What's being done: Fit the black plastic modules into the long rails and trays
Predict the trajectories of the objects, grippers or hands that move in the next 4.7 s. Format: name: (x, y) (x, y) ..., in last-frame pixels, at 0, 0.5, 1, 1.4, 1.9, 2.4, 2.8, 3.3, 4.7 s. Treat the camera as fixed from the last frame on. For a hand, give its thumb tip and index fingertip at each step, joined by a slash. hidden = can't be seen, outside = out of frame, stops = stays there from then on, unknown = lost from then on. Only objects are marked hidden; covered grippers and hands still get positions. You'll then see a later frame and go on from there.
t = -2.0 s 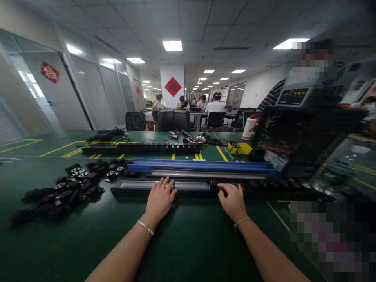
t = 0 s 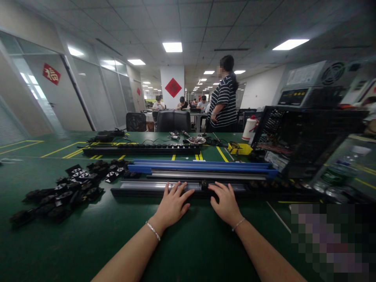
black plastic socket module: (204, 186) (201, 186) (200, 185) (198, 185) (198, 185) (196, 184) (194, 184) (193, 184) (188, 183)
left hand: (189, 205)/(194, 191) (196, 205)/(205, 191) (208, 203)/(207, 185) (208, 199)/(205, 185) (209, 198)/(205, 184) (204, 192)/(203, 184) (202, 191)/(201, 184) (200, 190)/(200, 183) (193, 189)/(194, 183)
right hand: (214, 197)/(208, 188) (215, 199)/(205, 187) (220, 198)/(213, 183) (220, 199)/(213, 185) (219, 198)/(213, 188) stops

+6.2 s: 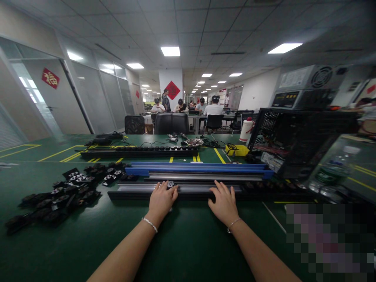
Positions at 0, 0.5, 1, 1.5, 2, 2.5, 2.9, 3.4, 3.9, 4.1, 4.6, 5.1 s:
black plastic socket module: (170, 185) (164, 185) (161, 184) (157, 184) (154, 185) (150, 185) (147, 185) (143, 185) (140, 185) (138, 185) (134, 185) (131, 184)
left hand: (175, 190)/(177, 185) (169, 190)/(171, 185) (165, 190)/(167, 185) (161, 190)/(163, 185) (158, 190)/(159, 185) (154, 190)/(156, 185) (151, 189)/(153, 185) (147, 189)/(150, 185) (143, 189)/(146, 185) (141, 189)/(145, 185) (138, 190)/(141, 186) (135, 189)/(138, 186)

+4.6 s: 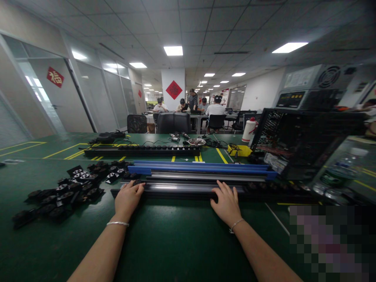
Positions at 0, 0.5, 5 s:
left hand: (140, 189)/(143, 184) (137, 187)/(141, 185) (112, 174)/(110, 171)
right hand: (214, 199)/(212, 193) (214, 199)/(212, 193) (225, 189)/(224, 182)

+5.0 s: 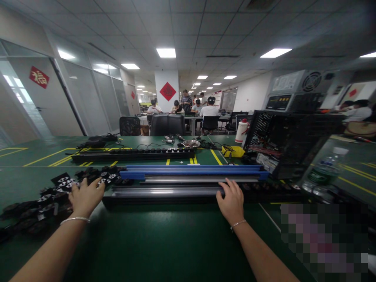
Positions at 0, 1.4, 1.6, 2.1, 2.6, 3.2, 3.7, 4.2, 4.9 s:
black plastic socket module: hidden hidden hidden hidden (236, 188) (234, 188) (232, 188) (229, 188) (225, 188)
left hand: (102, 181)/(100, 177) (154, 192)/(154, 184) stops
right hand: (220, 192)/(219, 184) (233, 192)/(236, 183) (233, 192)/(236, 183) (233, 192)/(236, 183) (233, 192)/(237, 182) (232, 189)/(236, 181) (233, 189)/(234, 181) (232, 189)/(233, 185) (232, 189)/(230, 185)

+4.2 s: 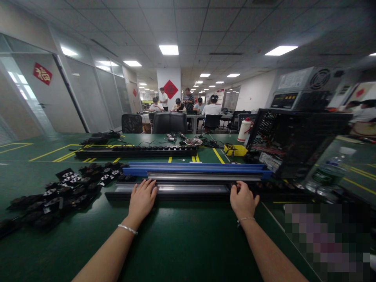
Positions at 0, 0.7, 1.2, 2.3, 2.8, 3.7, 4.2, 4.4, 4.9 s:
black plastic socket module: (231, 186) (227, 186) (224, 187) (219, 187) (218, 187) (211, 187) (208, 187) stops
right hand: (235, 187)/(236, 183) (235, 187)/(233, 183) (232, 187)/(231, 186) (229, 187)/(227, 188) (227, 188)/(224, 189) (219, 190)/(214, 191) (216, 192)/(212, 191) (216, 193)/(211, 191) (213, 193)/(209, 191)

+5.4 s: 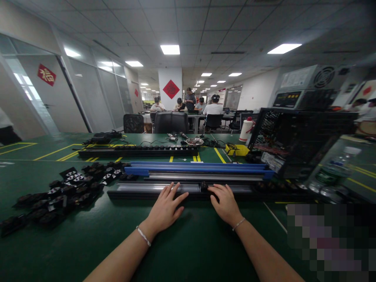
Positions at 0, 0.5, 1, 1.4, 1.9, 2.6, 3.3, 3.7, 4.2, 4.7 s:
black plastic socket module: (204, 186) (200, 187) (198, 187) (197, 187) (195, 186) (190, 186) (185, 186) (183, 186) (180, 185) (178, 185)
left hand: (181, 207)/(188, 194) (200, 209)/(203, 194) (211, 204)/(205, 186) (209, 199)/(204, 186) (205, 196)/(201, 185) (198, 194)/(195, 185) (191, 191)/(191, 184) (188, 191)/(189, 185) (185, 190)/(185, 185) (183, 190)/(183, 185)
right hand: (212, 196)/(207, 190) (214, 199)/(205, 189) (219, 200)/(212, 188) (218, 201)/(212, 190) (213, 200)/(212, 190) stops

